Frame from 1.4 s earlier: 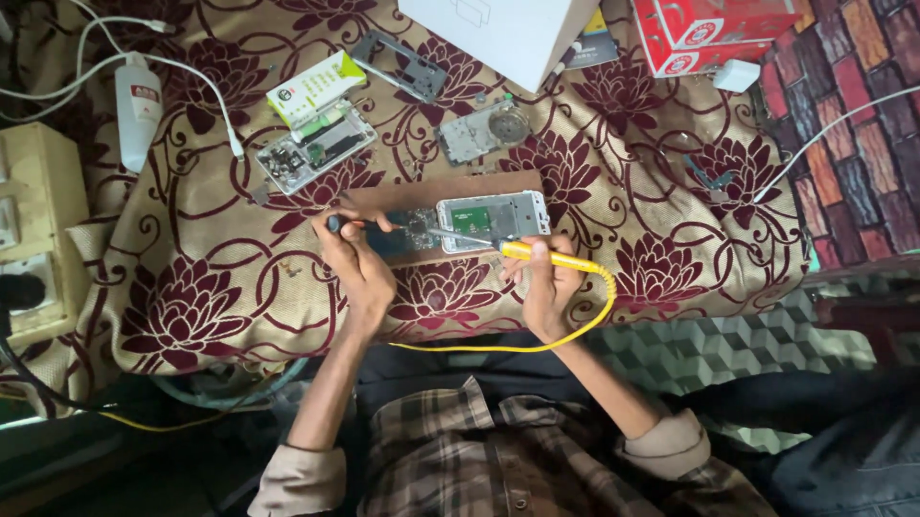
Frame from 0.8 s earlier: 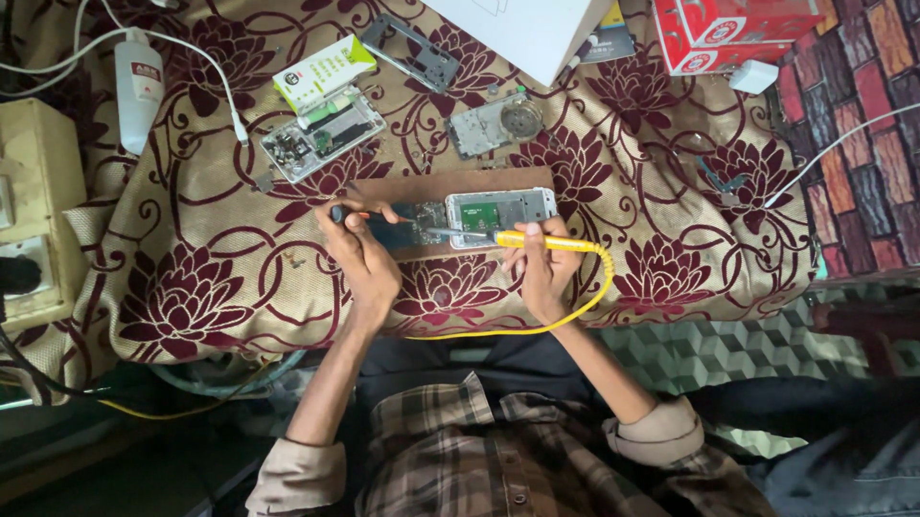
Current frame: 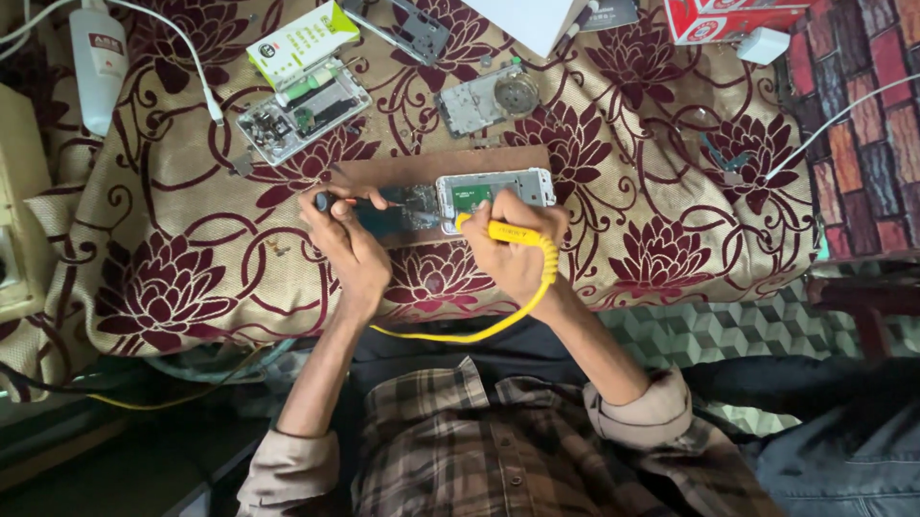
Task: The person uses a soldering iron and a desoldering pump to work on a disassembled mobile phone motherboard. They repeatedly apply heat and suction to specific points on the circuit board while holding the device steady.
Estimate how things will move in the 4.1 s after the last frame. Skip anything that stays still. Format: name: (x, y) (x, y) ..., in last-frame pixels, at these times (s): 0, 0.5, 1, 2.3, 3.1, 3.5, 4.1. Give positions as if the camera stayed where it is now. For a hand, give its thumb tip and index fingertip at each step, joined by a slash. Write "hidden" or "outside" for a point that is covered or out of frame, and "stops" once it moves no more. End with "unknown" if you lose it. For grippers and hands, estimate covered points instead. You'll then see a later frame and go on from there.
yellow soldering iron: (499, 230) (488, 219) (497, 235) (507, 216) (535, 215) (579, 207) (554, 227)
dark-handled thin metal tool: (325, 201) (326, 199) (327, 199) (324, 199) (324, 184) (387, 171) (381, 186)
left hand: (335, 198)/(347, 196) (337, 199)/(349, 192) (338, 197)/(350, 192) (334, 197)/(347, 196) (335, 182)/(349, 180) (401, 169)/(408, 168) (398, 184)/(402, 188)
right hand: (477, 203)/(502, 232) (493, 202)/(518, 223) (504, 224)/(515, 246) (521, 204)/(524, 226) (556, 205)/(539, 213) (615, 212)/(586, 205) (588, 218)/(565, 222)

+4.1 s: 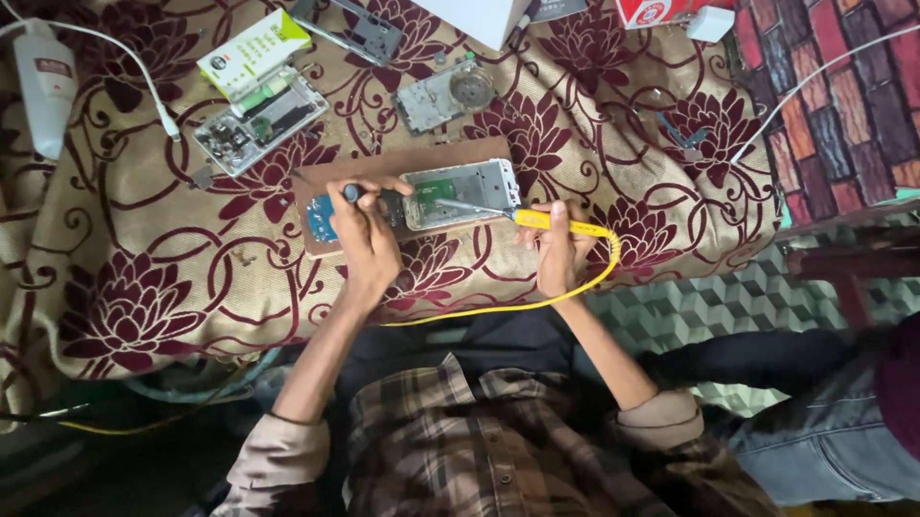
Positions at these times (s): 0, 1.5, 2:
left hand: (366, 188)/(371, 191) (367, 207)/(375, 199) (366, 210)/(371, 200)
right hand: (561, 207)/(539, 213) (573, 216)/(554, 226) (569, 215)/(548, 221)

